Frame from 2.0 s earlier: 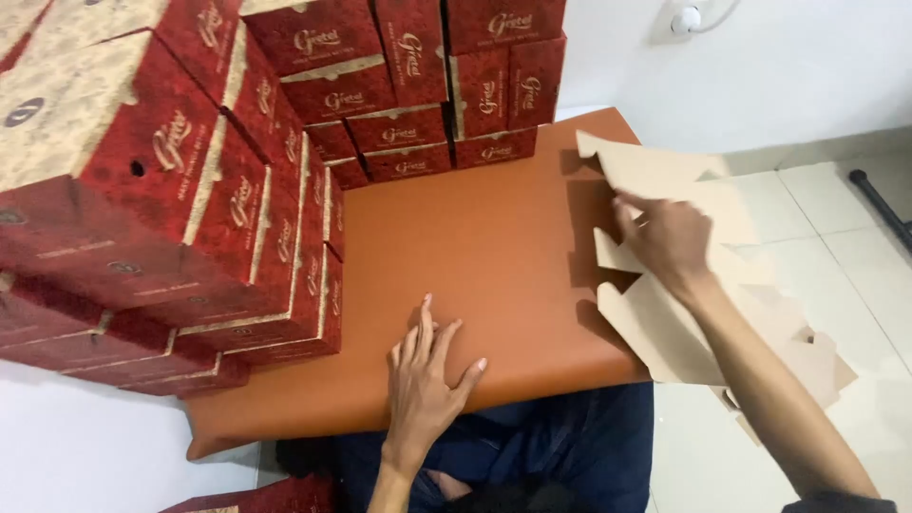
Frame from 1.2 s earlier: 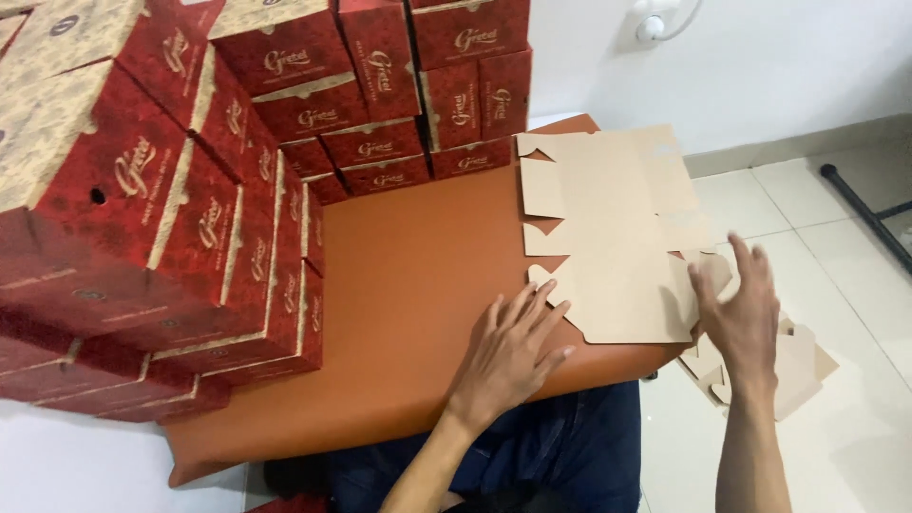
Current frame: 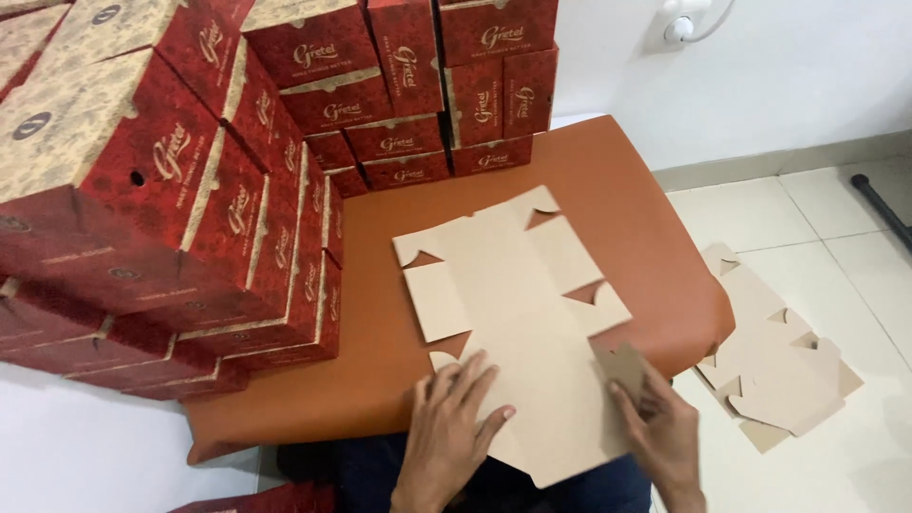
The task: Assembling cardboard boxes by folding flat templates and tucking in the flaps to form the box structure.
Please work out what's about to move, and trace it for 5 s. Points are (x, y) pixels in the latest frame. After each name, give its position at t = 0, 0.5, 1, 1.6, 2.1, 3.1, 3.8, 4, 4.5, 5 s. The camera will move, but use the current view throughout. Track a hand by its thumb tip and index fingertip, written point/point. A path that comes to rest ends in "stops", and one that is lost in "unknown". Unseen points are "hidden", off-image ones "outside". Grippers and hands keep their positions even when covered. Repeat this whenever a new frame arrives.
flat cardboard box template, tan inside with red printed outside: (520, 328) (500, 296) (491, 289) (488, 284) (490, 290) (495, 280) (496, 284) (494, 285) (488, 286) (478, 291)
left hand: (512, 407)/(492, 370) (477, 362)/(458, 313) (470, 353)/(453, 306) (471, 351)/(450, 309) (441, 373)/(398, 344) (515, 390)/(494, 340) (493, 372)/(478, 324) (461, 373)/(440, 324) (453, 383)/(468, 354) (497, 431)/(471, 371)
right hand: (611, 396)/(632, 360) (565, 365)/(567, 322) (537, 360)/(534, 324) (534, 355)/(525, 325) (531, 349)/(524, 331) (534, 346)/(532, 328) (528, 372)/(532, 318) (545, 365)/(546, 306) (572, 361)/(556, 343) (524, 435)/(527, 359)

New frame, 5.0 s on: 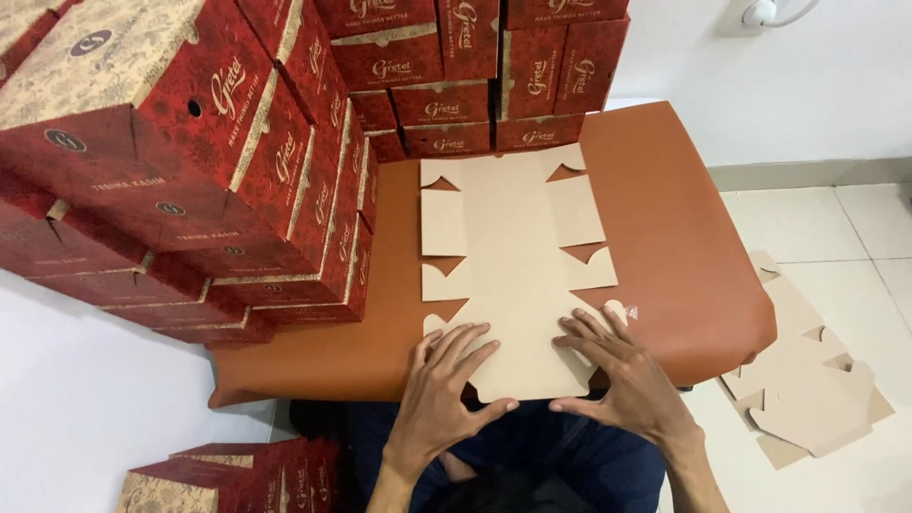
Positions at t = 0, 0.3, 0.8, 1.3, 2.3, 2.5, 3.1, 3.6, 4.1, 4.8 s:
flat cardboard box template, tan inside with red printed outside: (514, 268) (505, 266) (507, 266) (501, 265) (501, 265) (504, 262) (511, 259) (508, 277) (508, 267) (511, 299)
left hand: (521, 407)/(499, 347) (507, 387)/(493, 349) (520, 387)/(491, 351) (489, 335)/(490, 317) (458, 306)/(422, 263) (480, 303)/(455, 263) (507, 314)/(503, 280) (457, 298)/(459, 255) (467, 339)/(462, 291) (435, 382)/(458, 368)
right hand: (547, 415)/(556, 342) (538, 391)/(551, 346) (539, 376)/(552, 343) (570, 288)/(592, 241) (532, 304)/(529, 280) (531, 304)/(531, 282) (535, 301)/(530, 279) (573, 297)/(582, 272) (566, 364)/(577, 292) (629, 376)/(597, 353)

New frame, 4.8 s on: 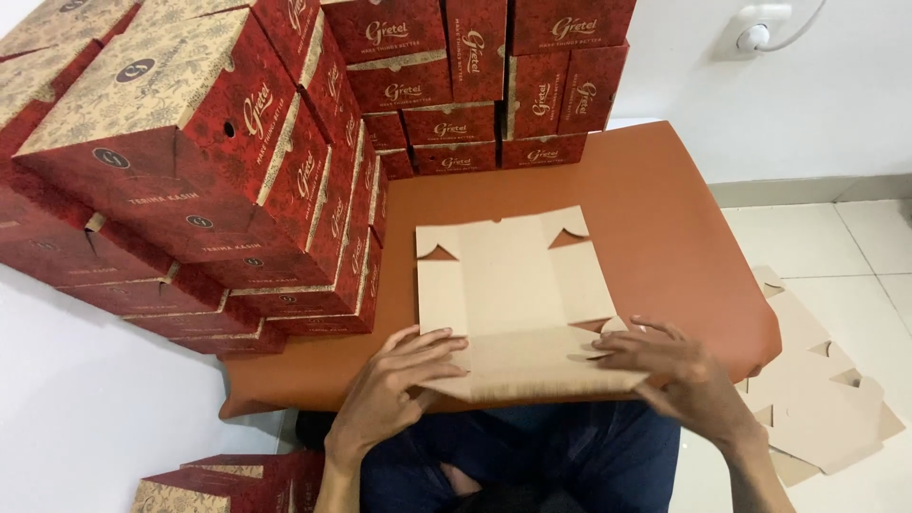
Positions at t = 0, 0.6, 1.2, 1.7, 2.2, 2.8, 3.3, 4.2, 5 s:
flat cardboard box template, tan inside with red printed outside: (516, 311) (507, 270) (505, 278) (505, 277) (505, 278) (504, 277) (508, 275) (503, 249) (506, 268)
left hand: (442, 394)/(465, 379) (451, 270)/(430, 239) (483, 289)/(447, 252) (502, 303)/(479, 257) (504, 302)/(479, 258) (503, 303)/(480, 259) (474, 300)/(452, 235) (449, 232)/(433, 287) (507, 316)/(491, 275)
right hand: (633, 386)/(601, 363) (543, 248)/(558, 227) (513, 278)/(533, 236) (507, 293)/(510, 247) (503, 299)/(508, 246) (509, 329)/(512, 254) (538, 292)/(547, 225) (558, 264)/(550, 250) (526, 296)/(514, 272)

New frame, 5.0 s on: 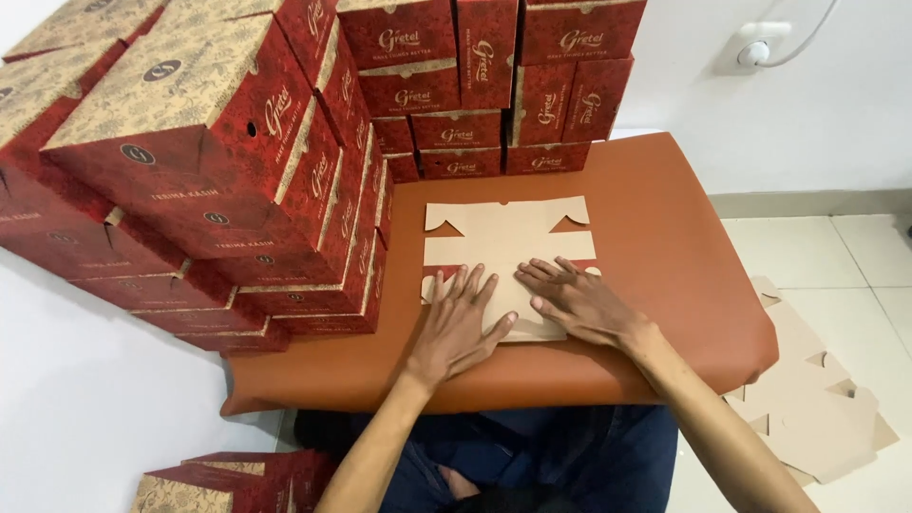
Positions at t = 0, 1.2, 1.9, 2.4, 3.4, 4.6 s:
flat cardboard box template, tan inside with red printed outside: (510, 271) (513, 270) (512, 289) (520, 289) (508, 278) (503, 274)
left hand: (510, 318)/(495, 278) (512, 315)/(500, 286) (495, 297)/(479, 275) (482, 285)/(484, 265) (497, 339)/(483, 302) (484, 368)/(439, 324)
right hand: (530, 299)/(517, 275) (554, 246)/(530, 237) (549, 332)/(547, 314) (533, 366)/(541, 335) (580, 348)/(597, 311) (526, 365)/(529, 346)

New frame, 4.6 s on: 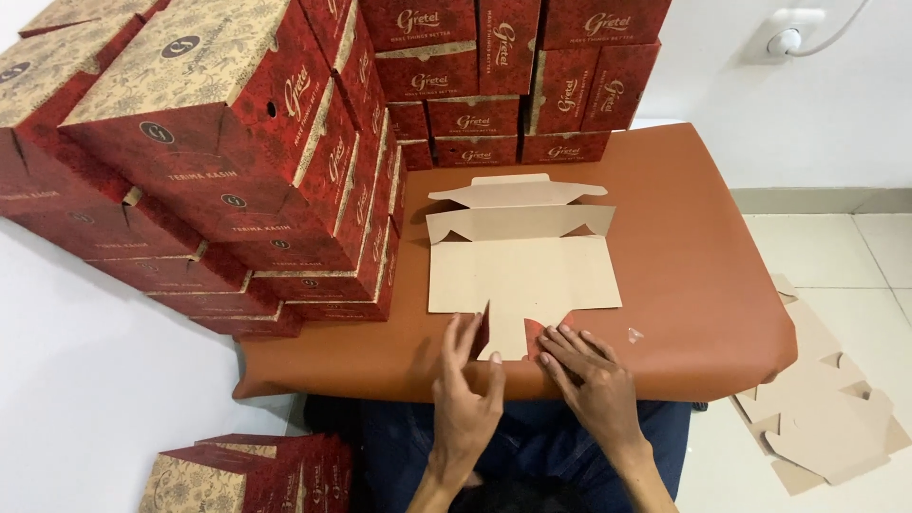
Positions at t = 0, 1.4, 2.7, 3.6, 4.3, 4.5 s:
left hand: (500, 361)/(456, 315) (472, 354)/(457, 318) (527, 393)/(512, 330) (522, 353)/(508, 334) (516, 311)/(517, 273) (517, 311)/(516, 277)
right hand: (542, 360)/(545, 340) (606, 355)/(604, 312) (534, 392)/(539, 323) (542, 347)/(546, 338) (541, 299)/(539, 271) (539, 298)/(544, 269)

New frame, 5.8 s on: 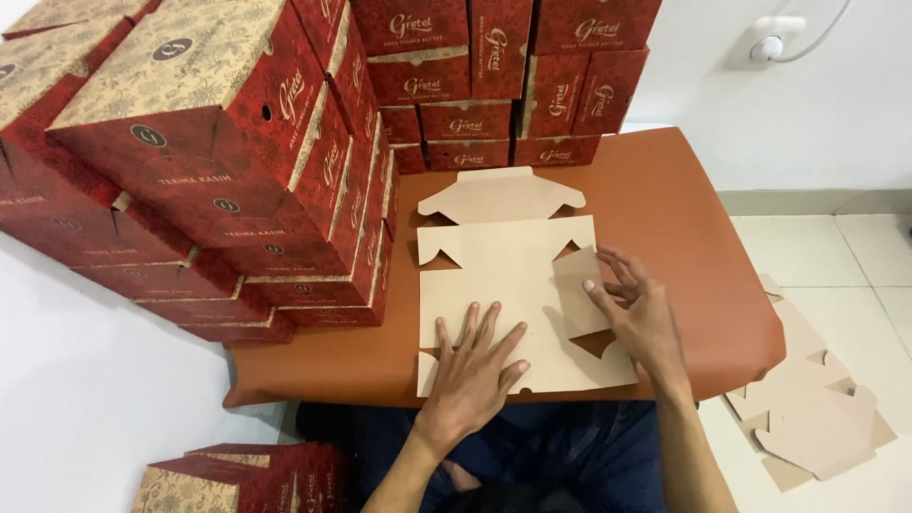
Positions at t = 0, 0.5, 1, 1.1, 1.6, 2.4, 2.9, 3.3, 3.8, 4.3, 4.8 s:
flat cardboard box template, tan inside with red printed outside: (510, 278) (504, 276) (506, 277) (509, 276) (510, 278) (506, 278) (508, 279) (520, 285) (544, 273) (557, 267) (550, 265)
left hand: (526, 365)/(521, 326) (518, 364)/(514, 326) (446, 286)/(453, 262) (448, 278)/(450, 256) (435, 251)/(432, 248) (520, 336)/(496, 294) (516, 338)/(479, 290) (469, 325)/(460, 298) (470, 264)/(474, 236) (444, 276)/(465, 230) (440, 353)/(457, 339)
right hand: (585, 289)/(598, 252) (525, 316)/(519, 277) (526, 312)/(517, 282) (525, 310)/(517, 280) (526, 311)/(517, 281) (524, 317)/(522, 283) (532, 318)/(521, 283) (607, 237)/(614, 213) (642, 301)/(645, 284) (619, 330)/(631, 298) (542, 296)/(541, 289)

